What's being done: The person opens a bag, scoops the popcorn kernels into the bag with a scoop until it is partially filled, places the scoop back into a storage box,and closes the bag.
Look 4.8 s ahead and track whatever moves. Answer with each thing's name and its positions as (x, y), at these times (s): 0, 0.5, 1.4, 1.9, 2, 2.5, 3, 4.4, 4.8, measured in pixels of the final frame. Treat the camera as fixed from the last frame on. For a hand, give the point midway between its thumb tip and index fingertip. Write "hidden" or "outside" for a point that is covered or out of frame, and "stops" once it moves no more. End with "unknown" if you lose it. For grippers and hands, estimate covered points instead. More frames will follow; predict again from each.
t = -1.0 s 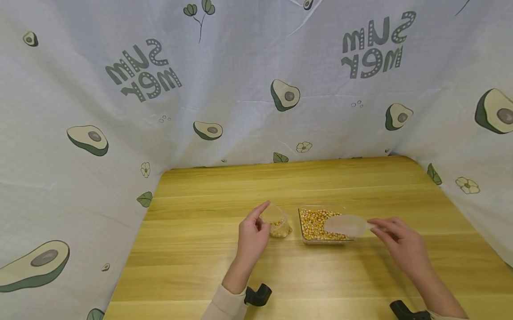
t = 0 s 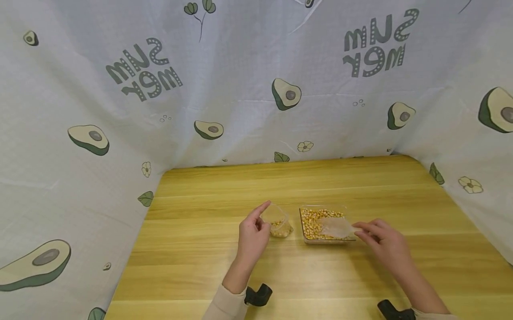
translucent plastic scoop: (340, 228) (335, 228) (331, 227) (330, 226) (330, 225) (331, 223) (332, 221) (331, 217) (326, 213)
right hand: (366, 232) (361, 231) (357, 231) (358, 229) (358, 229) (359, 228) (362, 227) (363, 222) (358, 217)

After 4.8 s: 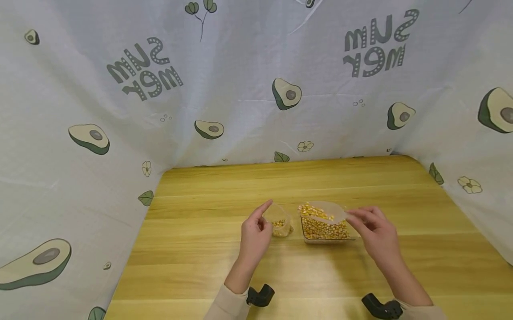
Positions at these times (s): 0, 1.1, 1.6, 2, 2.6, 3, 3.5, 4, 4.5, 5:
translucent plastic scoop: (326, 212) (305, 209) (299, 209) (298, 210) (299, 211) (300, 210) (301, 211) (303, 213) (309, 214) (326, 217)
right hand: (358, 217) (338, 210) (334, 210) (330, 211) (331, 208) (332, 209) (335, 212) (337, 216) (344, 218) (360, 221)

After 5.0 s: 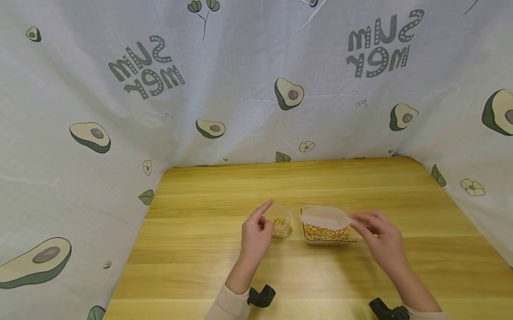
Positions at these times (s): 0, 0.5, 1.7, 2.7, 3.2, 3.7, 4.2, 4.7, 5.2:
translucent plastic scoop: (328, 218) (339, 221) (344, 222) (334, 222) stops
right hand: (362, 223) (374, 226) (373, 227) (359, 227) (355, 228) (355, 229) (357, 229) (360, 227) (362, 227)

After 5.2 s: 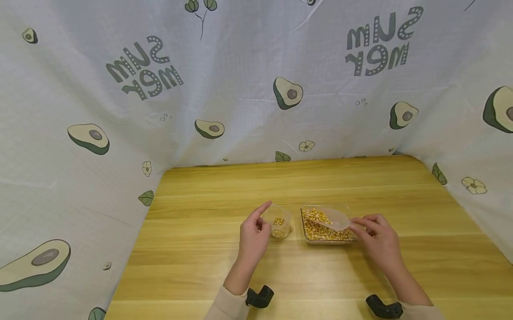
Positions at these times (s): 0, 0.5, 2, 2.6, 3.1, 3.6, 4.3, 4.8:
translucent plastic scoop: (332, 219) (332, 218) (316, 213) (306, 213) stops
right hand: (362, 227) (363, 225) (348, 217) (339, 216) (335, 215) stops

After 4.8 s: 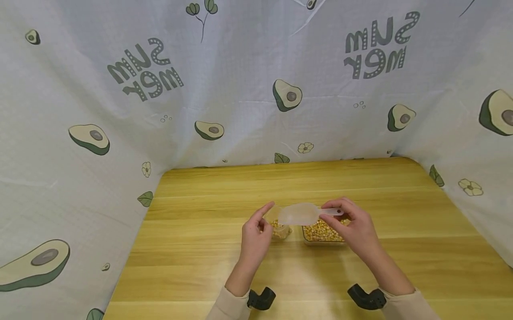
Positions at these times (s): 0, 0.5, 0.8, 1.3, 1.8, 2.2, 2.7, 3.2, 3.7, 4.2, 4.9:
translucent plastic scoop: (302, 214) (304, 215) (304, 216) (309, 217) (320, 217) (330, 221) (341, 227) (350, 228) (350, 228) (342, 230) (336, 231)
right hand: (333, 215) (337, 219) (337, 220) (341, 220) (353, 220) (362, 224) (373, 228) (382, 228) (378, 228) (365, 231) (361, 235)

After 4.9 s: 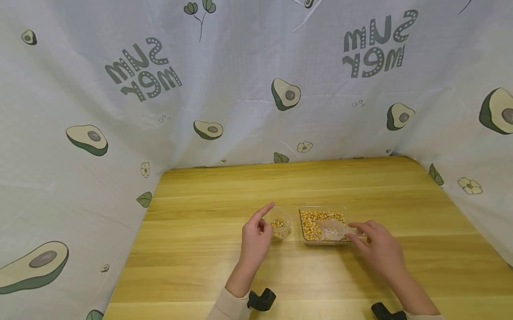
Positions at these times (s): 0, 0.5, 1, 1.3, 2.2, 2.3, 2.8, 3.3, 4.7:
translucent plastic scoop: (334, 230) (333, 229) (332, 229) (331, 228) (331, 227) (331, 227) (331, 226) (334, 224) (328, 218)
right hand: (359, 234) (360, 234) (357, 234) (357, 234) (360, 231) (360, 231) (360, 231) (364, 231) (359, 224)

